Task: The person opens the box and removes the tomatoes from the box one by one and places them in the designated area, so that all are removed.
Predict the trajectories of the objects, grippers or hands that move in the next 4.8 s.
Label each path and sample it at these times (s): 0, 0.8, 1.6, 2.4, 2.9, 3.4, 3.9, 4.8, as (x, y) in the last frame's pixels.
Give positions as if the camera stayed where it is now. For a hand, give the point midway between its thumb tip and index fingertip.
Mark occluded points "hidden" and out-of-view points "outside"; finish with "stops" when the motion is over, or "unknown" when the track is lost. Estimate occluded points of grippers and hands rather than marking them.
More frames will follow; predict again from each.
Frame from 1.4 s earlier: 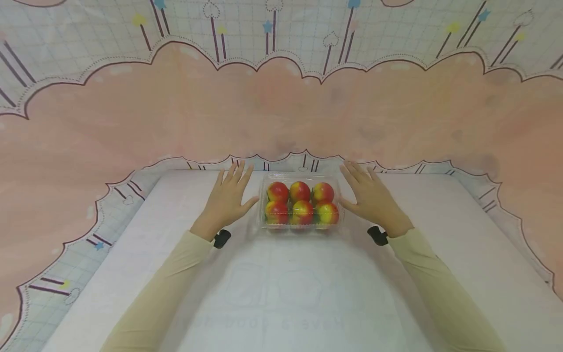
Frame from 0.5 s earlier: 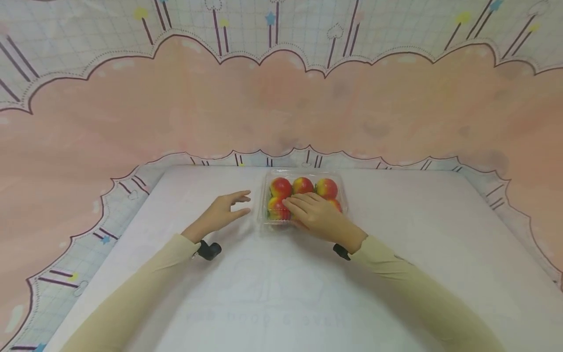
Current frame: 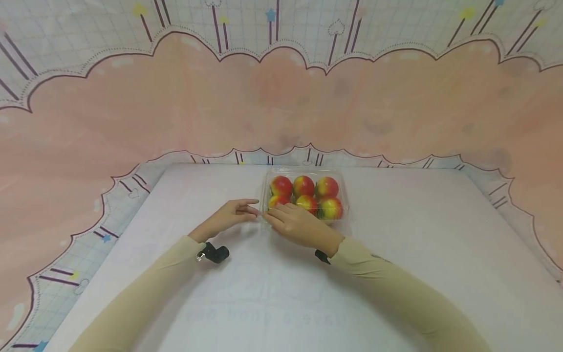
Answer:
left hand: (252, 208) (256, 220) (257, 220) (257, 225) (260, 225) (257, 222) (256, 219) (262, 206)
right hand: (262, 221) (256, 222) (259, 219) (257, 219) (257, 218) (261, 221) (268, 220) (298, 214)

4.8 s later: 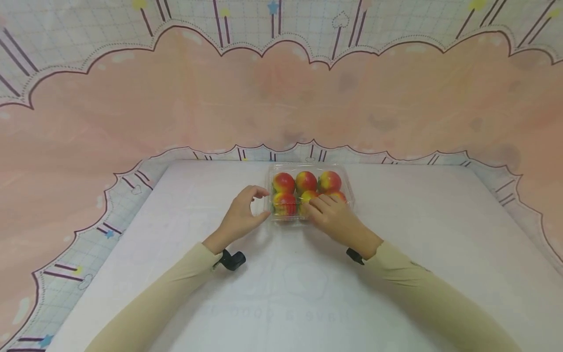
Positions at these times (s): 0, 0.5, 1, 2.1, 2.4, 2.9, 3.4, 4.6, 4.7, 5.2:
left hand: (264, 203) (291, 203) (320, 206) (341, 212) (340, 215) (341, 216) (342, 216) (331, 218) (323, 218) (286, 215)
right hand: (300, 211) (328, 199) (350, 197) (349, 214) (346, 218) (345, 217) (345, 217) (346, 218) (347, 218) (347, 210)

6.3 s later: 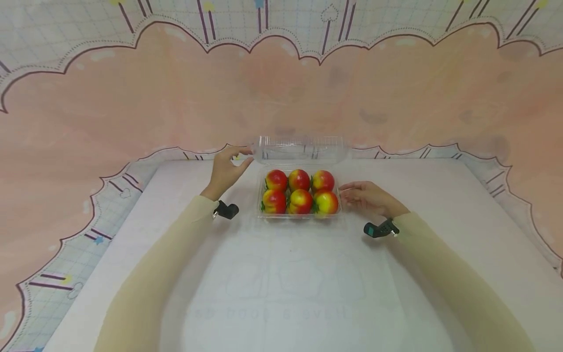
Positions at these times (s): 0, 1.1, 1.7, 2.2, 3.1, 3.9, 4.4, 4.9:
clear plastic clamshell box: (300, 191) (302, 208) (304, 217) (304, 217) (300, 214) stops
left hand: (247, 155) (251, 159) (252, 172) (253, 176) (250, 178) (254, 196) (255, 201) (254, 202)
right hand: (336, 191) (340, 208) (343, 216) (342, 216) (337, 213) (349, 205) (337, 212) (326, 220)

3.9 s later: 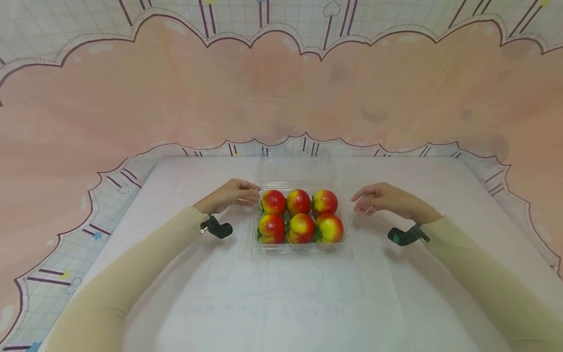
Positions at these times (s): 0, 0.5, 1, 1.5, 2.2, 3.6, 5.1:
right hand: (349, 203) (336, 209) (325, 218) (322, 220) (322, 226) stops

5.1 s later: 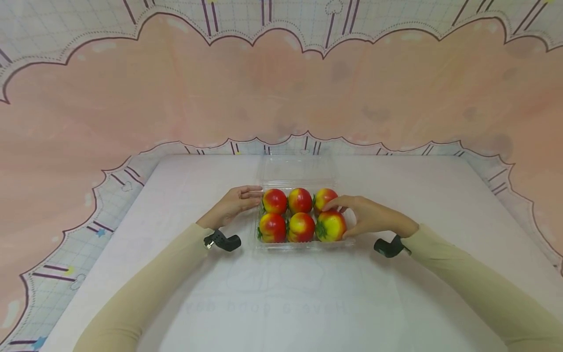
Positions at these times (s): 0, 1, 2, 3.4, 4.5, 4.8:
red and yellow tomato: (331, 226) (331, 225) (333, 222) (336, 219) (340, 213) (343, 208)
right hand: (324, 225) (325, 224) (327, 221) (330, 219) (335, 213) (338, 209)

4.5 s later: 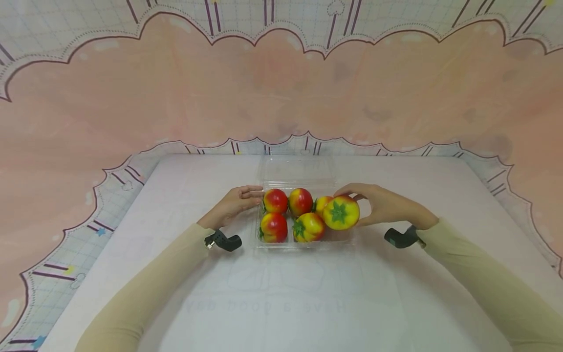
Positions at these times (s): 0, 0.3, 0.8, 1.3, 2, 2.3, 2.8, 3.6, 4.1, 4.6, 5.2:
red and yellow tomato: (340, 213) (344, 208) (352, 193) (363, 181) (374, 172) (377, 171) (377, 171) (375, 176) (373, 180) stops
right hand: (336, 213) (339, 208) (348, 194) (360, 181) (372, 172) (375, 171) (375, 171) (373, 176) (371, 179) stops

